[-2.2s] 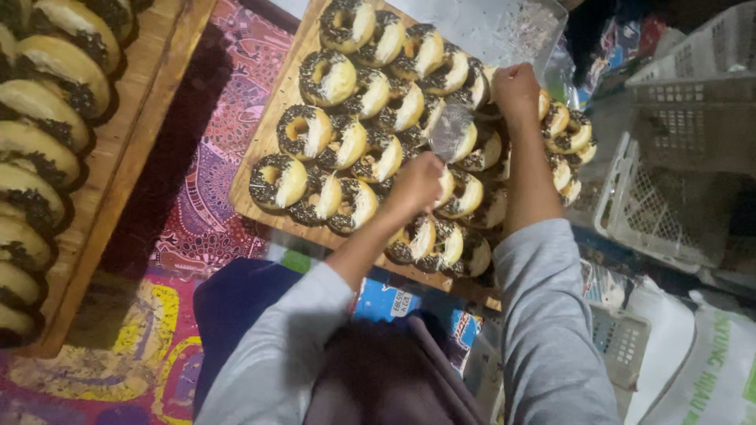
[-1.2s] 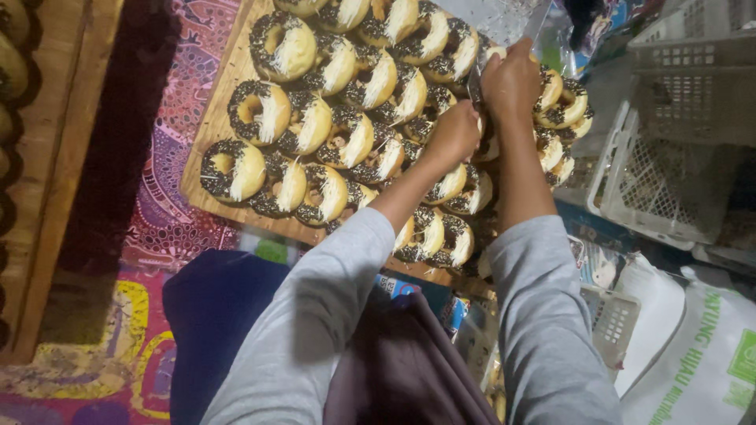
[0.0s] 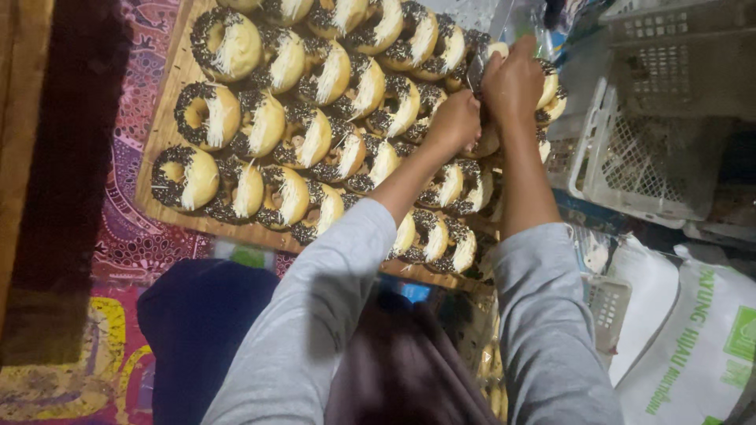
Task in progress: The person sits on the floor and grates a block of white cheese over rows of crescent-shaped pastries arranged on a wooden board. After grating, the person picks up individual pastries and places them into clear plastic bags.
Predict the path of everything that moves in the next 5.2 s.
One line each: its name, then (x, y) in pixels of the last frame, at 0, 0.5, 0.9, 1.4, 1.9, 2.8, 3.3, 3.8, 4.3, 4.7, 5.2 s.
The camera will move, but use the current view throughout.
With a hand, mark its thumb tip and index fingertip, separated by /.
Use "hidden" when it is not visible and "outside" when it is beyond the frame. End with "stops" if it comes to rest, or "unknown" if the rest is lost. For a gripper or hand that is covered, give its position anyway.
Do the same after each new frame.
flat metal hand grater: (476, 71) (456, 120) (497, 100) (489, 98) (470, 144) (515, 102) (503, 148) (543, 106) (526, 108) (524, 113) (521, 116)
small block of white cheese: (497, 52) (497, 61) (543, 75) (506, 77) (515, 79) (532, 86) (541, 95) (565, 101) (541, 99) stops
left hand: (476, 102)/(477, 115) (443, 158)/(448, 170) (480, 140)/(484, 144) (486, 128)/(489, 137) (454, 188)/(458, 192) (511, 132)/(509, 143) (482, 185)/(485, 196) (527, 137)/(523, 148) (520, 141)/(519, 140) (517, 145)/(513, 146) (512, 147)/(510, 146)
right hand: (498, 52)/(518, 47) (511, 51)/(517, 55) (551, 74)/(562, 77) (513, 75)/(530, 70) (533, 68)/(535, 76) (534, 85)/(551, 83) (556, 84)/(557, 92) (577, 98)/(582, 103) (543, 100)/(555, 102) (543, 101)/(556, 97) (544, 94)/(548, 92)

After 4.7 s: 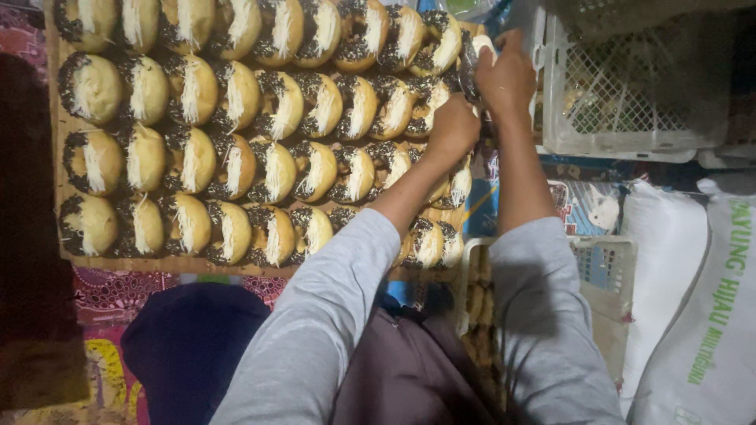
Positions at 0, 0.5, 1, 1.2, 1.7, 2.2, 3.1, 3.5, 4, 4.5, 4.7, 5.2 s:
flat metal hand grater: (469, 68) (468, 73) (490, 80) (499, 99) (472, 75) (473, 79) (441, 143) (471, 69) (474, 94) (421, 171) (364, 144) (100, 186)
small block of white cheese: (483, 48) (481, 49) (495, 150) (515, 151) (484, 75) (483, 68) (505, 54) (486, 68) (485, 71) (502, 69) (542, 78) (152, 261)
left hand: (470, 107)/(468, 108) (466, 111)/(466, 109) (485, 102)/(492, 129) (496, 126)/(493, 135) (483, 97)/(475, 113) (484, 104)/(474, 119) (437, 177)/(440, 186) (479, 94)/(475, 119) (482, 121)/(475, 134) (401, 209)/(408, 211) (348, 186)/(358, 206) (139, 259)/(172, 242)
right hand: (486, 49)/(501, 39) (482, 41)/(489, 37) (495, 123)/(490, 108) (531, 123)/(522, 113) (497, 59)/(502, 63) (494, 49)/(499, 56) (516, 41)/(510, 57) (502, 51)/(509, 58) (496, 57)/(502, 63) (500, 65)/(503, 78) (550, 68)/(539, 68) (164, 253)/(158, 233)

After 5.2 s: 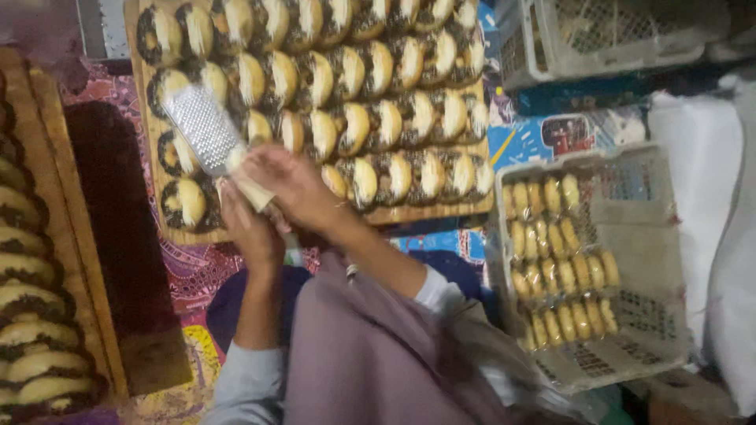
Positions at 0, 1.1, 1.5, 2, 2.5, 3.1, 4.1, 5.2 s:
flat metal hand grater: (207, 130) (370, 272) hidden hidden hidden hidden hidden hidden
donut with chocolate sprinkles and cheese: (184, 203) (184, 203) (184, 203) (184, 203) (184, 203) (184, 203) (184, 203) (115, 239)
clear plastic bag with green logo: hidden hidden hidden hidden (245, 249) (213, 288) (151, 286) (159, 234)
left hand: (237, 187)/(258, 178) (358, 311)/(365, 314) (283, 312)/(276, 310) (244, 249)/(246, 245) (251, 262)/(252, 253) (223, 291)/(221, 287) (125, 272)/(114, 256) (126, 248)/(126, 235)
right hand: (258, 167)/(250, 161) (373, 264)/(363, 262) (427, 184)/(427, 182) (438, 172)/(436, 169) (313, 237)/(310, 223) (226, 308)/(230, 298) (153, 309)/(133, 298) (173, 233)/(150, 188)

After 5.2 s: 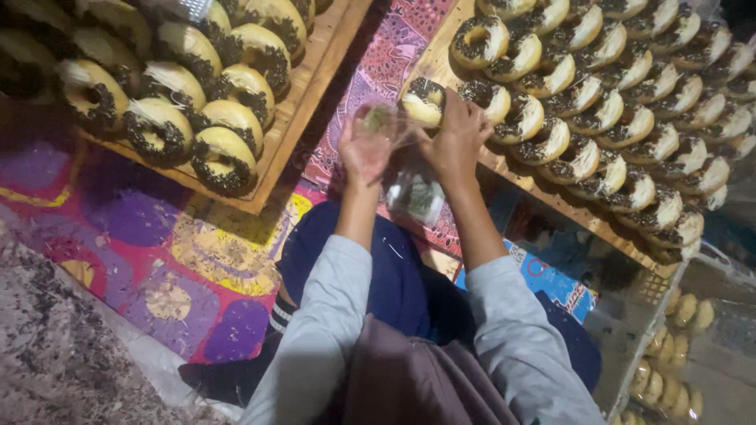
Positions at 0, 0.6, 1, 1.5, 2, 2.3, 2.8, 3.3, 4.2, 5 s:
donut with chocolate sprinkles and cheese: (425, 103) (434, 84) (434, 84) (428, 169) (433, 207) (444, 216) (426, 285) (362, 309) (376, 282) (367, 262)
clear plastic bag with green logo: (383, 125) (396, 113) (388, 123) (392, 138) (425, 190) (459, 229) (454, 304) (369, 310) (381, 283) (372, 264)
left hand: (346, 115)/(364, 105) (359, 104)/(381, 94) (349, 116)/(370, 106) (350, 125)/(367, 113) (388, 159)/(417, 136) (403, 202)/(431, 189) (394, 278)/(396, 266) (338, 262)/(344, 252) (342, 270)/(346, 260) (307, 264)/(312, 266)
right hand: (415, 133)/(450, 88) (462, 114)/(455, 64) (441, 115)/(474, 63) (427, 199)/(457, 156) (415, 229)/(456, 191) (425, 237)/(459, 204) (400, 275)/(402, 251) (359, 284)/(356, 267) (382, 248)/(376, 231) (373, 257)/(368, 258)

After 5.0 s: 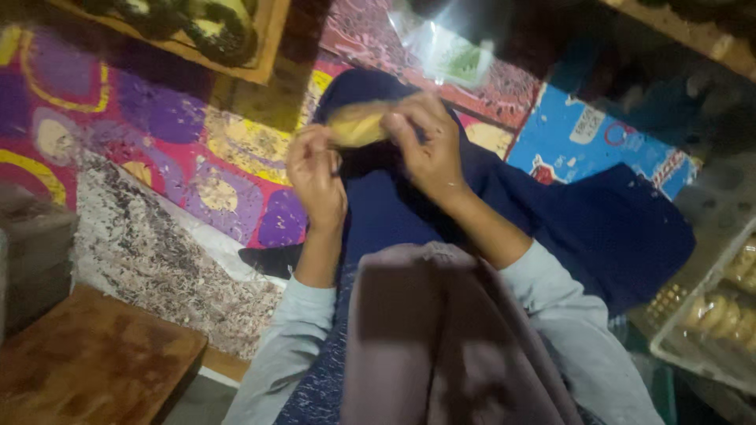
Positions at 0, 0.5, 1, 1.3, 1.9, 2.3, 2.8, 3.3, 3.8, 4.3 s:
donut with chocolate sprinkles and cheese: (360, 124) (450, 112) (528, 122) stops
donut with chocolate sprinkles and cheese: outside outside outside outside outside outside outside outside (404, 96) (382, 138)
clear plastic bag with green logo: (360, 124) (447, 111) (528, 122) stops
clear plastic bag with green logo: hidden hidden hidden outside outside outside outside outside (412, 86) (378, 133)
left hand: (327, 145)/(334, 147) (408, 119)/(408, 119) outside outside outside outside outside (499, 32)/outside (380, 93)/(385, 86) (355, 118)/(360, 100)
right hand: (393, 127)/(390, 130) (461, 112)/(470, 96) (455, 134)/(453, 115) (497, 12)/outside outside outside outside outside (411, 100)/(418, 76) (372, 127)/(353, 100)

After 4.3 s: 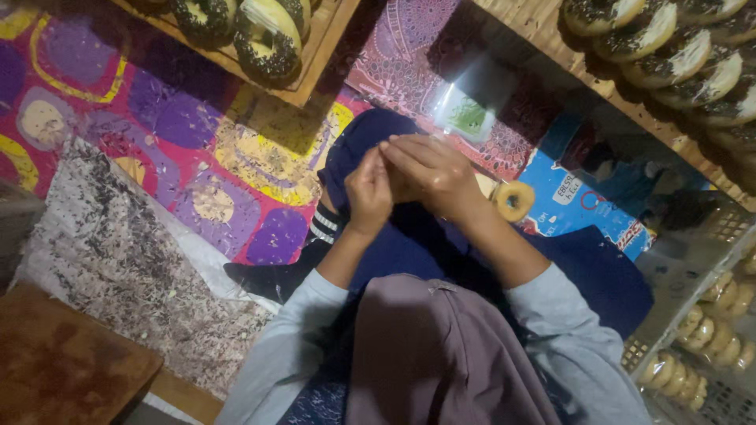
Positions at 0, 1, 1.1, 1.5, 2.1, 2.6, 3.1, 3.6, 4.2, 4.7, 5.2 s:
donut with chocolate sprinkles and cheese: (514, 199) (514, 199) (514, 199) (534, 205) (520, 212) outside hidden hidden outside outside hidden
donut with chocolate sprinkles and cheese: (403, 185) (441, 192) (444, 175) (430, 191) (576, 229) outside hidden hidden outside outside hidden
donut with chocolate sprinkles and cheese: (602, 9) (602, 9) (602, 9) (602, 9) (602, 9) (602, 9) (602, 9) (602, 9) (602, 9) (645, 51) (598, 20)
clear plastic bag with green logo: (514, 199) (514, 199) (514, 199) (534, 205) (520, 212) outside hidden hidden outside outside hidden
clear plastic bag with green logo: (403, 181) (447, 193) (450, 176) (431, 192) (588, 233) outside hidden hidden outside outside hidden
clear plastic bag with green logo: hidden hidden hidden hidden hidden hidden (480, 102) (486, 94) (521, 73) (483, 31) (565, 32)
left hand: (380, 161)/(387, 146) (388, 157)/(393, 162) (383, 174)/(383, 181) (380, 204)/(375, 212) (519, 196)/(517, 206) (533, 168)/(525, 166) (472, 80)/(472, 78) (512, 78)/(516, 34) (533, 29)/(531, 6) outside (625, 91)/(550, 20)
right hand: (401, 175)/(391, 148) (459, 159)/(444, 162) (457, 164)/(457, 176) (486, 185)/(497, 179) (529, 203)/(559, 202) outside outside (529, 95)/(529, 84) (536, 111)/(538, 76) (624, 69)/(680, 29) (584, 42)/outside

